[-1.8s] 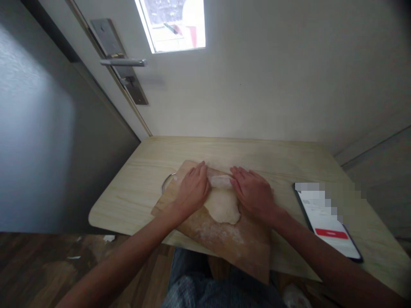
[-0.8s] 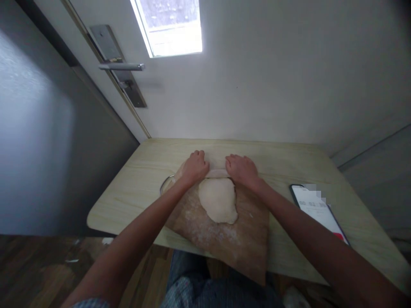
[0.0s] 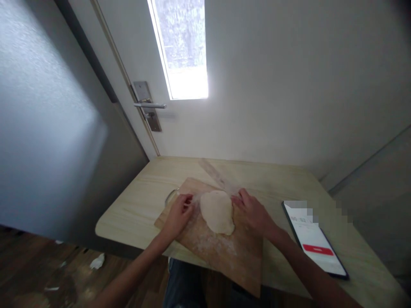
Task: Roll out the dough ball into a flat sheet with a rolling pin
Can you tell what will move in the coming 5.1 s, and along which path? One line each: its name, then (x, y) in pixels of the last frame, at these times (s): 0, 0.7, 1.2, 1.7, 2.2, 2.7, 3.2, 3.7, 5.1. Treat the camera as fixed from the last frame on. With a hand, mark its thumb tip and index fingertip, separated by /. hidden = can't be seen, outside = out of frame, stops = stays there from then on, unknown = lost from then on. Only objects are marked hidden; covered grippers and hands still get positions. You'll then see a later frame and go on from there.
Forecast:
wooden rolling pin: (223, 182) (230, 178) (225, 212) (224, 212) (226, 201) (227, 201) (225, 215) (227, 199) (226, 201)
flattened dough: (217, 211) (217, 211) (222, 215) (223, 216) (223, 217) (223, 214) (223, 208) (227, 220) (226, 217)
wooden cutting board with metal handle: (213, 230) (223, 234) (219, 234) stops
left hand: (193, 205)/(196, 200) (199, 217)/(200, 206) (214, 198)/(214, 188) (216, 200)/(215, 188) (218, 178)/(215, 180) (219, 181)/(214, 184) (222, 212)/(222, 200) (229, 183)/(226, 187) (225, 193)/(222, 195)
right hand: (233, 198)/(238, 203) (235, 183)/(237, 191) (233, 220)/(235, 212) (231, 217)/(232, 198) (231, 194)/(232, 183) (237, 192)/(238, 188) (227, 221)/(225, 204) (230, 191)/(227, 184) (228, 196)/(227, 194)

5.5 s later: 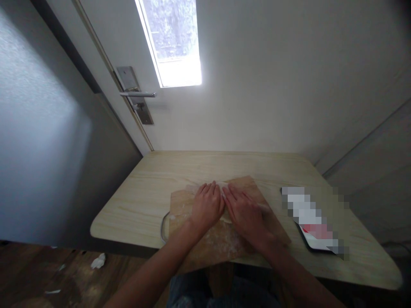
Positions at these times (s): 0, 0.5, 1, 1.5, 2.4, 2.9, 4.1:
wooden rolling pin: (226, 198) (227, 189) (227, 184) (230, 181) (229, 192) (248, 181) (251, 181)
flattened dough: (225, 205) (226, 208) (225, 207) (225, 204) (225, 205) (228, 204) (215, 200)
left hand: (222, 197)/(220, 189) (225, 179)/(222, 184) (226, 170)/(222, 173) (226, 166)/(222, 167) (210, 217)/(215, 195) (230, 228)/(236, 196) (207, 192)/(207, 195)
right hand: (228, 201)/(223, 190) (229, 181)/(227, 181) (232, 172)/(233, 178) (232, 171)/(232, 175) (243, 199)/(241, 200) (256, 187)/(253, 196) (257, 186)/(254, 194)

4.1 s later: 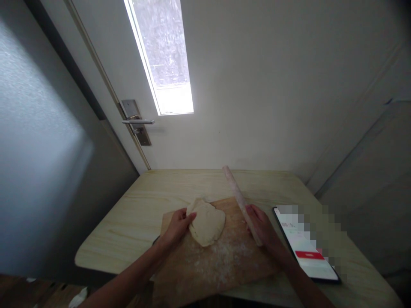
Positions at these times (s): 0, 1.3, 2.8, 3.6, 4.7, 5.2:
wooden rolling pin: (241, 201) (241, 203) (242, 203) (240, 203) (218, 212) (221, 203)
flattened dough: (207, 222) (198, 218) (215, 221) (217, 231) (214, 231) (214, 227)
left hand: (198, 214)/(199, 217) (196, 209)/(192, 188) (220, 227)/(227, 206) (219, 220)/(213, 203) (210, 197)/(210, 197) (210, 184)/(207, 191)
right hand: (247, 207)/(245, 216) (247, 208)/(245, 216) (247, 208)/(246, 216) (245, 209)/(244, 217) (224, 208)/(224, 197) (229, 193)/(229, 186)

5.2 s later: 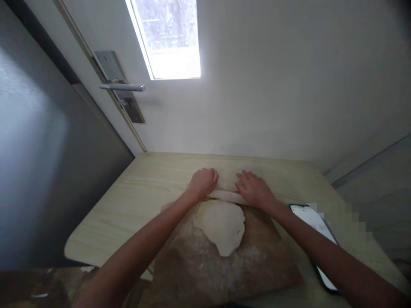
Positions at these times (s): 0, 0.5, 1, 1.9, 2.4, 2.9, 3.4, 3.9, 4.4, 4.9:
wooden rolling pin: (227, 196) (227, 194) (226, 213) (224, 194) (226, 195) (226, 221) (236, 222) (238, 214) (245, 208) (234, 217)
flattened dough: (220, 225) (220, 225) (223, 227) (220, 224) (220, 224) (219, 232) (219, 236) (220, 235) (224, 229) (214, 235)
left hand: (216, 174)/(212, 180) (209, 181)/(208, 182) (208, 207)/(212, 197) (206, 179)/(208, 178) (207, 180)/(206, 181) (210, 198)/(212, 192) (223, 191)/(226, 179) (231, 182)/(233, 173) (235, 177)/(232, 174) (226, 190)/(227, 183)
right hand: (238, 185)/(237, 177) (243, 190)/(242, 192) (246, 209)/(243, 200) (240, 183)/(239, 185) (244, 191)/(244, 193) (241, 248)/(240, 227) (242, 245)/(244, 216) (249, 233)/(251, 204) (259, 213)/(257, 197) (246, 238)/(244, 217)

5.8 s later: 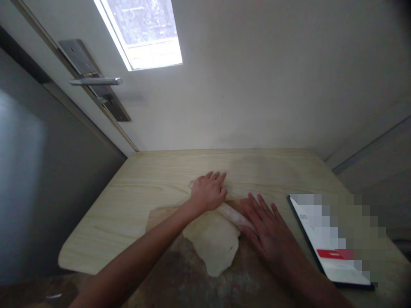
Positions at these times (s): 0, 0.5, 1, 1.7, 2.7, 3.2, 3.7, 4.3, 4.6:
wooden rolling pin: (230, 214) (234, 207) (230, 219) (213, 235) (205, 235) (204, 235) (206, 226) (207, 213) (206, 215)
left hand: (224, 188)/(226, 174) (231, 179)/(225, 171) (223, 211)/(222, 194) (199, 249)/(195, 234) (198, 251)/(195, 213) (197, 249)/(194, 213) (198, 239)/(191, 217) (185, 206)/(185, 207) (188, 214)/(185, 211)
right hand: (242, 229)/(240, 204) (247, 213)/(247, 195) (245, 235)/(241, 213) (233, 245)/(232, 230) (224, 216)/(226, 205) (222, 214)/(227, 207) (221, 200)/(230, 207) (215, 188)/(228, 194) (218, 194)/(229, 199)

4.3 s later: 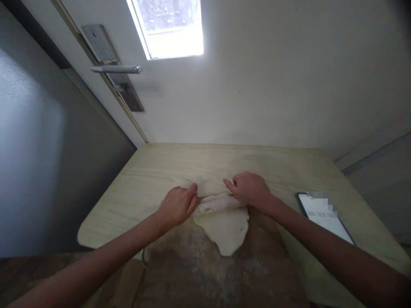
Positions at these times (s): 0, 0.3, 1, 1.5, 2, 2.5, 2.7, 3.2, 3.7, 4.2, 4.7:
wooden rolling pin: (217, 204) (216, 205) (219, 216) (218, 208) (217, 200) (217, 198) (218, 199) (219, 208) (224, 186) (234, 175) (240, 168)
flattened dough: (223, 223) (224, 229) (225, 231) (223, 220) (221, 212) (221, 223) (223, 227) (228, 228) (228, 228) (240, 206) (248, 200)
wooden cutting board with metal handle: (220, 250) (220, 250) (220, 250) (220, 250) (220, 250) (220, 250) (220, 250) (216, 253) (222, 234) (229, 224) (229, 224)
left hand: (197, 196)/(196, 197) (200, 203)/(197, 201) (207, 213)/(204, 206) (205, 200)/(204, 197) (202, 189)/(200, 193) (203, 181)/(200, 184) (205, 185)/(200, 187) (212, 276)/(216, 238) (208, 283)/(214, 236) (236, 233)/(232, 197) (236, 199)/(230, 200)
right hand: (226, 180)/(237, 187) (230, 186)/(239, 192) (231, 205)/(237, 200) (227, 194)/(237, 200) (224, 184)/(238, 196) (225, 179)/(236, 189) (226, 182)/(234, 190) (232, 218)/(231, 203) (244, 193)/(239, 186) (250, 186)/(251, 184) (255, 179)/(254, 183)

